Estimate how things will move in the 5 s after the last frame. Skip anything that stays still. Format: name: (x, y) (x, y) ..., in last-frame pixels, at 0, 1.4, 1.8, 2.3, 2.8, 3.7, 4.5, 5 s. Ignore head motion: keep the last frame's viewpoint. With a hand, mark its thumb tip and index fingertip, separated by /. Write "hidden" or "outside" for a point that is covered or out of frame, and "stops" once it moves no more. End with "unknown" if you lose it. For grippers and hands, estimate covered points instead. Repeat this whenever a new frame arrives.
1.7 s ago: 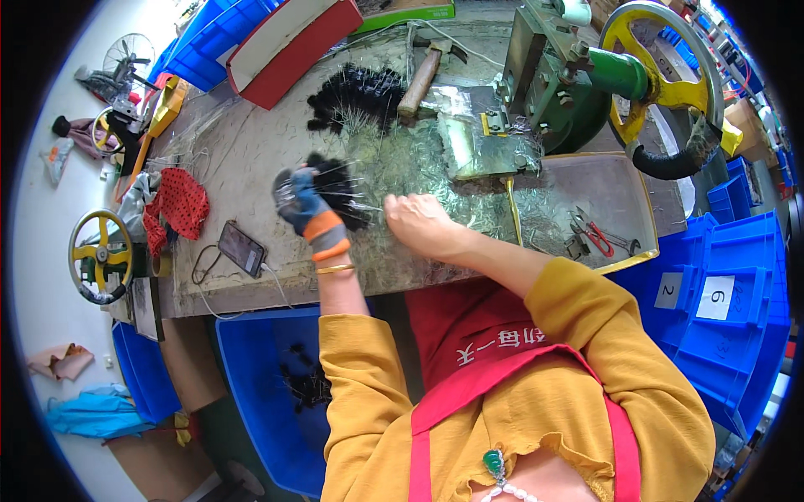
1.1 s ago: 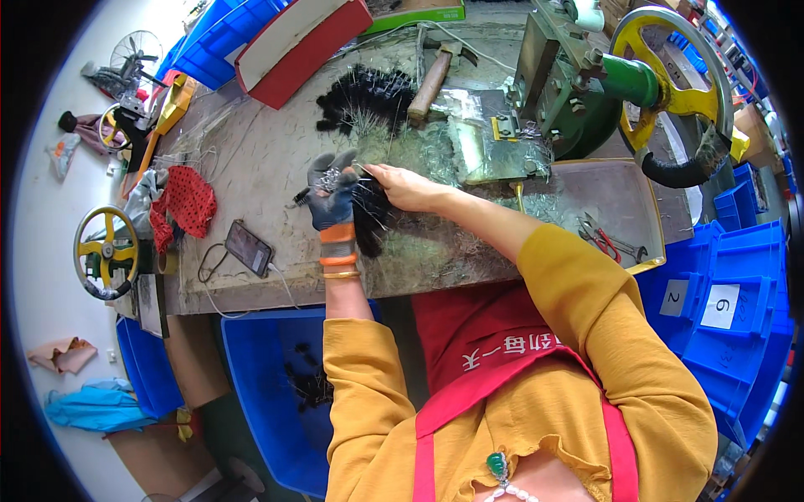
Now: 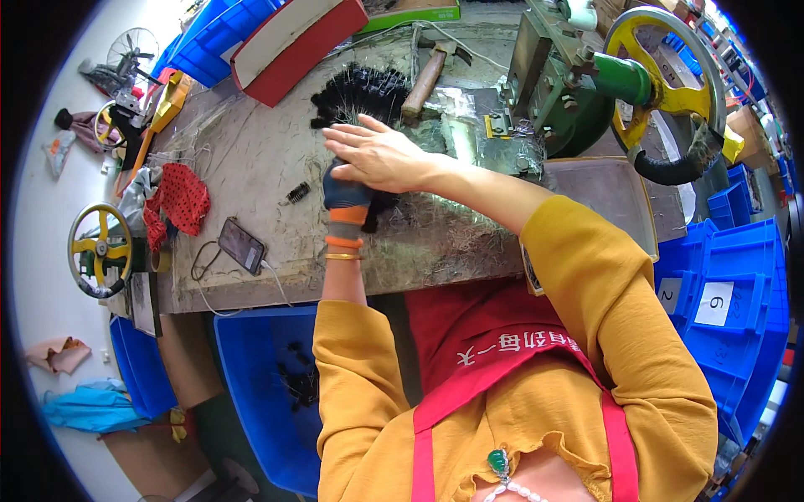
bunch of black wire-stem brushes: (374, 195) (341, 186) (420, 168) (447, 146) (442, 154) (456, 147) (451, 146) (450, 145)
left hand: (371, 175)/(368, 153) (314, 170)/(315, 166) (390, 142)/(419, 140) (431, 131)/(426, 122) (425, 124)/(423, 121) (459, 118)/(456, 110) (438, 122)/(441, 109) (444, 121)/(445, 113)
right hand: (337, 177)/(327, 141) (370, 140)/(373, 145) (428, 135)/(449, 122) (440, 187)/(452, 122) (506, 197)/(528, 116) (699, 94)/(697, 103) (692, 121)/(691, 122) (693, 107)/(689, 106)

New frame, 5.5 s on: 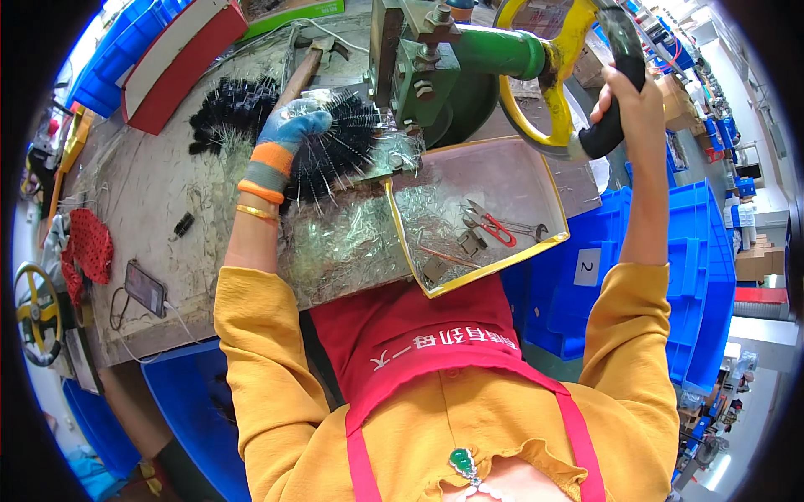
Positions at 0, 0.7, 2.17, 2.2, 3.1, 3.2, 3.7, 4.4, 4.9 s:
right hand: (608, 70)/(608, 75) (601, 37)/(608, 55) (587, 115)/(590, 117) (583, 124)/(587, 126) (592, 111)/(597, 111) (595, 101)/(600, 101) (602, 92)/(599, 98) (597, 97)/(600, 101) (611, 55)/(613, 68)

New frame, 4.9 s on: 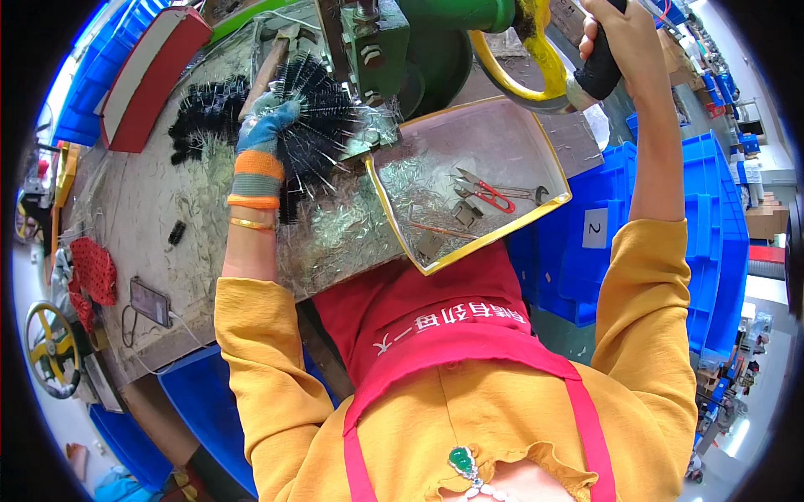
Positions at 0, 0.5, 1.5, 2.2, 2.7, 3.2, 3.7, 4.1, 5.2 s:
bunch of black wire-stem brushes: (309, 122) (308, 123) (305, 114) (311, 109) stops
left hand: (295, 107)/(282, 90) (296, 99)/(282, 83) (295, 93)/(271, 90) (300, 84)/(272, 84) (299, 89)/(283, 90) (309, 87)/(274, 84) (296, 95)/(276, 83) (300, 90)/(271, 91) (311, 93)/(264, 92)
right hand: outside/(593, 9) (577, 45)/(580, 50) (573, 53)/(574, 58) (566, 71)/(569, 74) (594, 10)/(594, 23) (554, 78)/(567, 74) (596, 17)/(595, 23) (577, 47)/(584, 50) (577, 49)/(583, 51)

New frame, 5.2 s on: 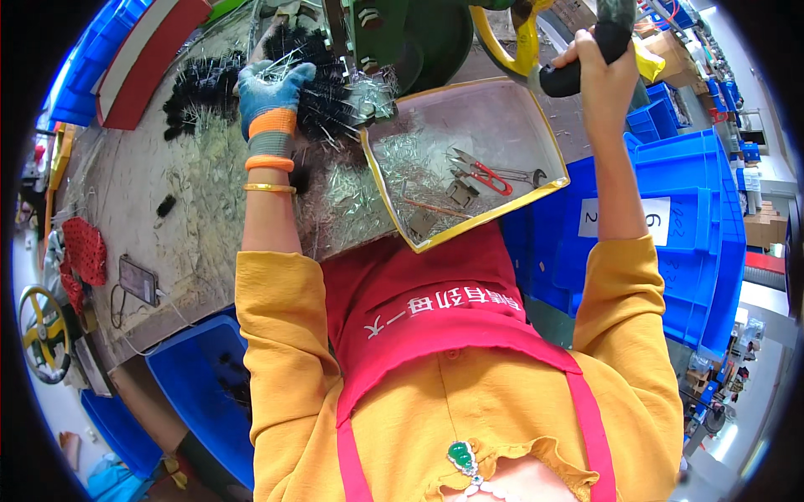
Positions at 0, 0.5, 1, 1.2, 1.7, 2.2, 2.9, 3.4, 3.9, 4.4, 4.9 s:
bunch of black wire-stem brushes: (308, 83) (309, 78) (309, 74) (305, 74) (299, 74) (306, 63) (303, 69) (296, 68) (300, 63) (287, 66) (298, 57)
left hand: (310, 67)/(262, 66) (299, 67)/(270, 56) (304, 61)/(272, 51) (304, 59)/(257, 65) (297, 54)/(250, 67) (294, 47)/(263, 57) (317, 54)/(274, 57) (299, 58)/(256, 61) (309, 50)/(261, 56) (284, 66)/(245, 62) (299, 51)/(257, 51)
right hand: (583, 33)/(588, 35) outside (562, 55)/(568, 53) (587, 27)/(586, 29) (582, 24)/(583, 24) (603, 8)/(600, 15) (565, 48)/(581, 49) (589, 13)/(588, 19) outside/(599, 6) (582, 24)/(584, 27) outside/(600, 4)

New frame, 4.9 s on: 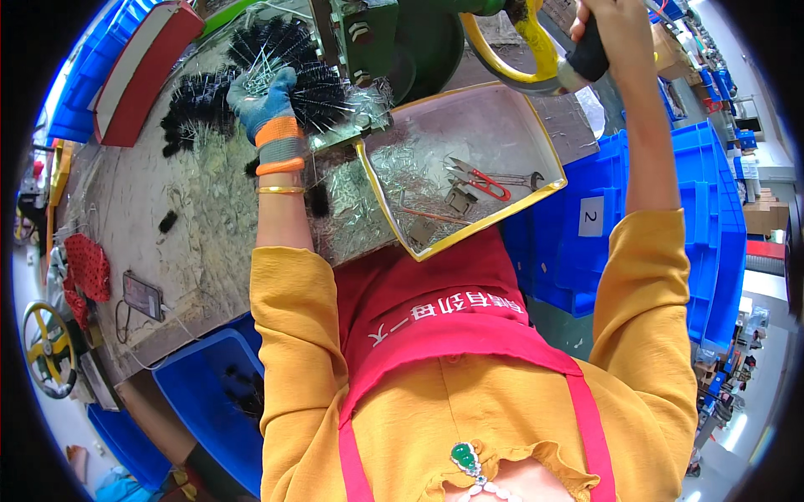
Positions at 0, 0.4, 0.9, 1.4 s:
right hand: outside/(585, 1) (562, 34)/(567, 33) outside/(581, 3) (560, 47)/(569, 43)

